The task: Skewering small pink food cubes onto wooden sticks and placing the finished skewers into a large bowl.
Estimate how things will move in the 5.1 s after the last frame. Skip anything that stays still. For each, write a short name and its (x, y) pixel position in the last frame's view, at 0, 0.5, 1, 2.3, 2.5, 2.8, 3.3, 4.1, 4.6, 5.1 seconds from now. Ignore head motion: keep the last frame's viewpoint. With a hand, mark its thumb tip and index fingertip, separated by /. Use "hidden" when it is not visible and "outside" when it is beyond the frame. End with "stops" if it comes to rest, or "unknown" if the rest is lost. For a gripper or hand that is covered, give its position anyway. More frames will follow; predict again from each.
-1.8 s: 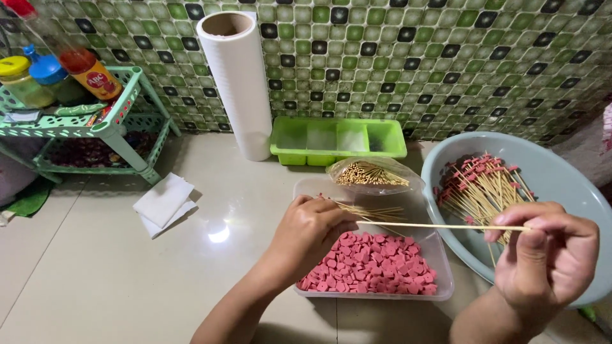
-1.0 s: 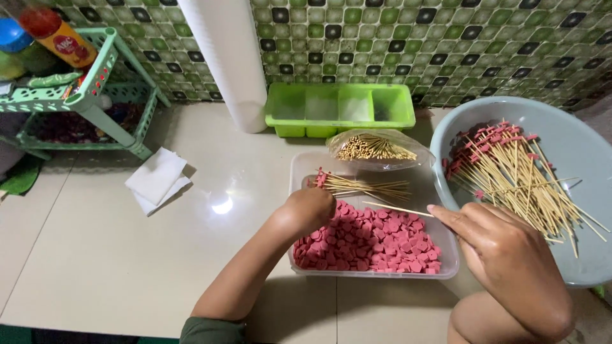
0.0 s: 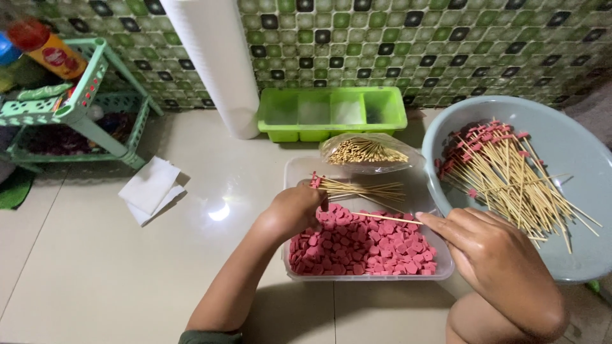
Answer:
wooden skewer: (394, 219) (393, 208) (395, 208) (383, 210) (373, 194) hidden hidden hidden hidden hidden
left hand: (313, 225)/(318, 208) (352, 201)/(362, 187) (352, 202)/(358, 190) (354, 203)/(355, 203) (329, 188)/(324, 193) (314, 185)/(308, 183) (362, 166)/(358, 163) (352, 157)/(356, 148) (428, 272)/(431, 268) (362, 234)/(356, 231)
right hand: (448, 245)/(425, 214) (455, 242)/(426, 203) (454, 242)/(428, 203) (429, 226)/(407, 201) (445, 232)/(435, 200) (451, 241)/(443, 206) (450, 246)/(443, 211) (451, 249)/(443, 214) (450, 249)/(404, 207) (455, 260)/(417, 239)

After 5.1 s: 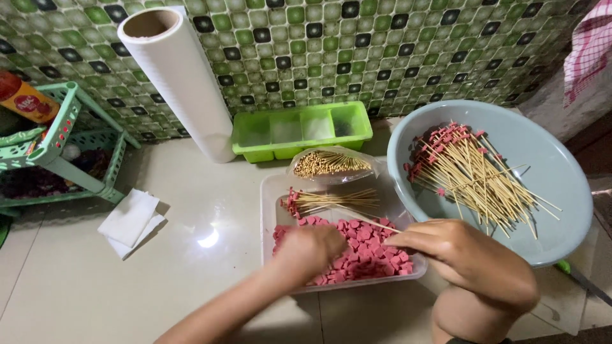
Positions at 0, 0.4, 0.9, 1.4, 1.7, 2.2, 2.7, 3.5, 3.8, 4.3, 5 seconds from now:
wooden skewer: (373, 223) (370, 204) (387, 210) (383, 217) (394, 231) (392, 231) (396, 233) (392, 243) (396, 241) (330, 206) hidden
small pink food cube: hidden hidden hidden hidden (355, 211) (359, 212) (364, 220) (361, 233) (369, 234) hidden hidden
left hand: (342, 244)/(336, 243) (308, 240)/(311, 237) (310, 242)/(311, 249) (338, 222)/(345, 208) (355, 222)/(357, 201) (353, 216)/(352, 196) (355, 223)/(354, 201) (370, 248)/(373, 214) (355, 239)/(357, 213) (317, 259)/(322, 235) (303, 252)/(311, 239)
right hand: (426, 260)/(389, 244) (447, 246)/(399, 197) (450, 236)/(419, 207) (435, 236)/(406, 210) (431, 258)/(413, 230) (435, 262)/(418, 236) (445, 268)/(427, 239) (440, 273)/(418, 244) (425, 257)/(415, 246) (358, 202)/(353, 206) (345, 169)/(326, 164)

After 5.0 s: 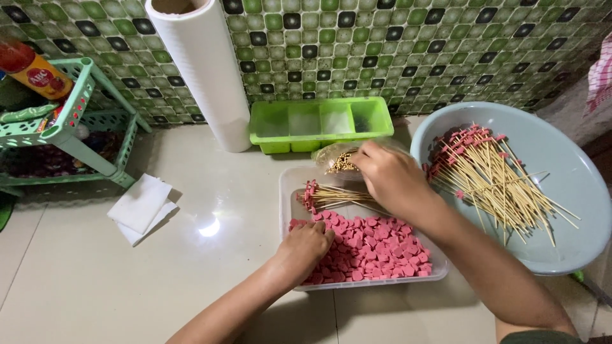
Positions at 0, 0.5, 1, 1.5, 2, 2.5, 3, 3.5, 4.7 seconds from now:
wooden skewer: hidden hidden hidden hidden hidden (379, 173) (459, 219) (424, 257) (417, 239)
left hand: (314, 246)/(322, 233) (323, 233)/(333, 229) (342, 218)/(343, 209) (344, 210)/(352, 191) (341, 213)/(352, 200) (341, 207)/(355, 191) (377, 218)/(380, 219) (385, 243)/(391, 245) (386, 227)/(396, 214)
right hand: (366, 164)/(346, 158) (350, 165)/(349, 166) (384, 166)/(368, 157) (356, 175)/(347, 171) (351, 172)/(350, 174) (390, 178)/(389, 182) (536, 236)/(538, 233) (455, 279)/(441, 253) (459, 290)/(434, 252)

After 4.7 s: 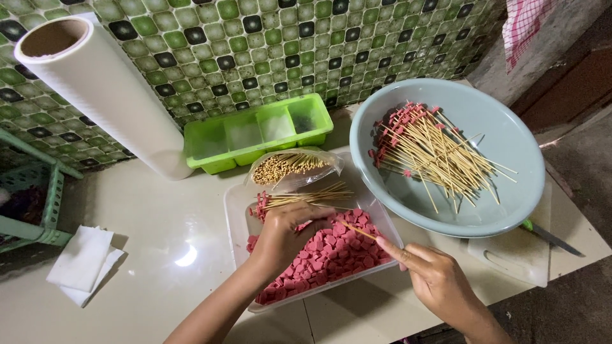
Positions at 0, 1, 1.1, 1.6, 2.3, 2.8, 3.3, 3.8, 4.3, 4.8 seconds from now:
wooden skewer: (361, 231) (329, 207) (319, 206) hidden hidden hidden hidden hidden hidden hidden
wooden skewer: hidden hidden hidden hidden (334, 229) (394, 226) (382, 219) (352, 235) (345, 235) (345, 244)
left hand: (327, 227)/(334, 213) (286, 206)/(286, 208) (270, 200)/(271, 206) (305, 207)/(307, 200) (358, 293)/(357, 289) (331, 239)/(336, 240) (295, 219)/(299, 224) (313, 222)/(316, 205) (314, 229)/(316, 216) (317, 243)/(319, 233)
right hand: (412, 270)/(380, 240) (425, 249)/(409, 222) (424, 249)/(411, 222) (403, 254)/(389, 240) (387, 263)/(370, 233) (393, 241)/(409, 188) (389, 252)/(381, 215) (385, 262)/(365, 234) (384, 263)/(359, 234) (389, 270)/(360, 242)

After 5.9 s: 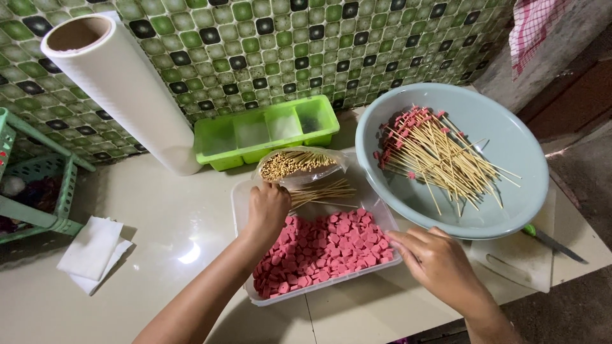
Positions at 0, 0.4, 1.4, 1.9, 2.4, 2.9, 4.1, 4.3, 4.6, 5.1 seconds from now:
wooden skewer: hidden hidden hidden (339, 228) (390, 235) (390, 235) (358, 227) stops
left hand: (274, 197)/(269, 192) (324, 204)/(322, 195) (313, 165)/(303, 165) (356, 295)/(363, 290) (348, 252)/(345, 246) (316, 239)/(321, 231) (325, 221)/(328, 207) (326, 224)/(329, 211) stops
right hand: (402, 247)/(389, 232) (389, 255)/(376, 243) (383, 259)/(376, 249) (382, 257)/(367, 219) (388, 241)/(393, 193) (389, 247)/(390, 201) (396, 255)/(374, 227) (399, 258)/(375, 230) stops

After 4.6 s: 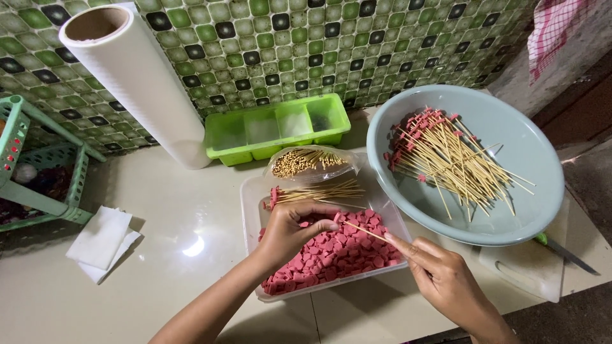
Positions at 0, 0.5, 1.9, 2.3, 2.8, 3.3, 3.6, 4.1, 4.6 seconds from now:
wooden skewer: (365, 231) (367, 229) (362, 247) (326, 202) (333, 202) hidden hidden hidden hidden
bunch of pink-tipped skewers: hidden hidden hidden hidden hidden (302, 200) (302, 200) (296, 197) (304, 233)
left hand: (336, 226)/(337, 213) (337, 222)/(340, 216) (347, 246)/(348, 238) (283, 183)/(281, 193) (287, 193)/(291, 189) (283, 197)/(294, 191) (281, 200)/(289, 194) (279, 192)/(276, 178) (270, 216)/(290, 221)
right hand: (411, 264)/(387, 234) (411, 262)/(389, 232) (394, 266)/(372, 243) (407, 255)/(393, 233) (404, 255)/(387, 234) (330, 201)/(331, 204) (316, 192)/(320, 198) (316, 197)/(321, 196) (338, 230)/(333, 222)

